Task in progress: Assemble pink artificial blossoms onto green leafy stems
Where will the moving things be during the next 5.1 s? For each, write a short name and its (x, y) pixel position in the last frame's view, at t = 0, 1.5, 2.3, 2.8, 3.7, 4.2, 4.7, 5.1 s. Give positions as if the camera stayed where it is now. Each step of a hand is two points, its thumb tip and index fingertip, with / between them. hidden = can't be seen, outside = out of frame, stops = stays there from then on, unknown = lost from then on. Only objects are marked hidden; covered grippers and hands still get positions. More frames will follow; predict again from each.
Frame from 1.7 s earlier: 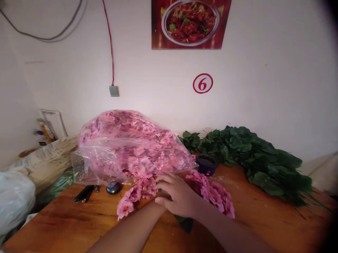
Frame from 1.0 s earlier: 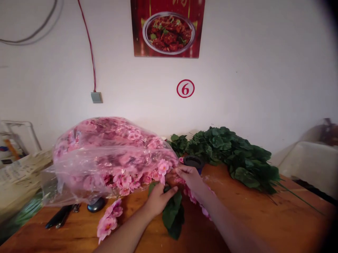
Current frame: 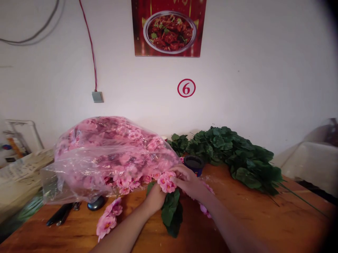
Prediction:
pink artificial blossom: (167, 182) (169, 186) (169, 183) (193, 158) (202, 160) stops
left hand: (172, 185)/(177, 181) (173, 189)/(177, 186) (171, 189)/(172, 190) (175, 188)/(171, 180) (176, 189)/(172, 192) (176, 189)/(173, 195) (175, 188)/(171, 197) (174, 185)/(170, 194)
right hand: (174, 179)/(169, 173) (171, 183)/(169, 185) (170, 184)/(169, 189) (195, 158)/(195, 161) (204, 158)/(202, 163) stops

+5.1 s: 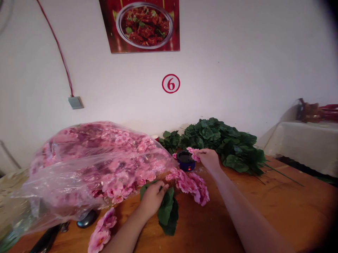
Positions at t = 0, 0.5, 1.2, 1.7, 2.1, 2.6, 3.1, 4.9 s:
pink artificial blossom: (194, 154) (179, 163) (173, 170) (173, 170) (173, 170) (173, 172) (175, 176) (172, 181)
left hand: (168, 185)/(164, 195) (164, 192)/(165, 192) (163, 189)/(164, 190) (163, 189)/(163, 190) (163, 190)/(163, 191) (163, 190)/(163, 191) (166, 192)/(165, 192) (168, 195)/(167, 197)
right hand: (196, 152)/(195, 156) (184, 162)/(183, 162) (177, 171)/(177, 170) (177, 170)/(178, 169) (177, 171)/(177, 170) (175, 171)/(176, 170) (174, 183)/(173, 179) (175, 187)/(172, 189)

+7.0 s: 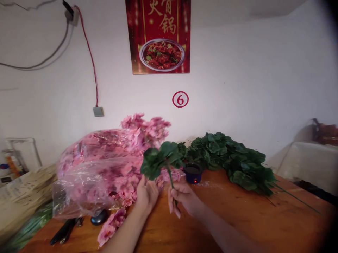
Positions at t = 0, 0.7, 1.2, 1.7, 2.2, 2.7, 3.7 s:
left hand: (147, 171)/(155, 168) (155, 173)/(165, 178) (163, 179)/(169, 182) (163, 179)/(169, 182) (161, 178)/(167, 181) (161, 179)/(168, 183) (163, 180)/(168, 184)
right hand: (172, 192)/(171, 200) (213, 159)/(209, 160) (245, 168)/(241, 166) (252, 171)/(249, 172) (268, 173)/(282, 172) unknown

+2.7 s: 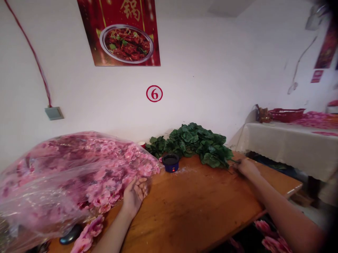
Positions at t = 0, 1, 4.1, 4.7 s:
pink artificial blossom: (88, 235) (88, 235) (81, 245) (123, 192)
green leafy stem: hidden (230, 155) hidden (173, 189)

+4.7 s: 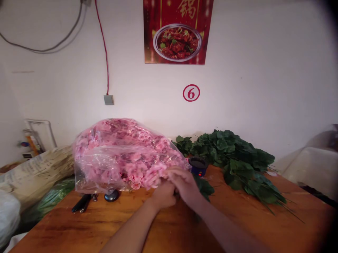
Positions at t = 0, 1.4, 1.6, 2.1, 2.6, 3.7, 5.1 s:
pink artificial blossom: (156, 175) (185, 179) (187, 179) (182, 185) (178, 188) (177, 193) (206, 158)
green leafy stem: (201, 190) (201, 203) (200, 202) (203, 196) (199, 203) (199, 197) (195, 193)
left hand: (177, 196)/(179, 195) (189, 190)/(188, 198) (191, 192)/(191, 191) (191, 191)/(192, 189) (190, 194)/(192, 192) (185, 195)/(187, 198) (178, 193)/(179, 194)
right hand: (177, 170)/(171, 170) (188, 194)/(189, 162) (188, 185)/(187, 170) (184, 195)/(181, 176) (184, 188)/(183, 187) (185, 189)/(177, 189) (207, 155)/(206, 158)

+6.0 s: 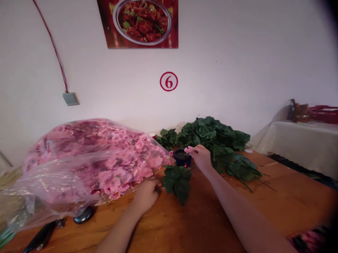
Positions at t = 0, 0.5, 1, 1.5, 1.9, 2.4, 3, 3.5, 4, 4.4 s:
pink artificial blossom: (189, 150) (192, 149) (189, 149) (188, 152) (187, 152) (171, 168) (174, 166) (173, 165) (175, 169) (176, 186)
green leafy stem: (177, 183) (167, 185) (167, 194) (171, 195) (170, 191) (165, 194) stops
left hand: (160, 188)/(161, 191) (154, 183)/(154, 189) (157, 176)/(158, 177) (173, 198)/(172, 197) (168, 189)/(168, 192) (164, 188)/(162, 189) (162, 186)/(161, 186) (161, 186)/(160, 186) (163, 186)/(161, 187) (164, 185)/(160, 188)
right hand: (189, 149)/(188, 151) (194, 147)/(193, 149) (191, 150)/(188, 150) (189, 149)/(188, 153) (187, 150)/(187, 153) (173, 166)/(173, 170) (175, 163)/(176, 167) (174, 163)/(176, 167) (174, 165)/(176, 168) (173, 184)/(170, 176)

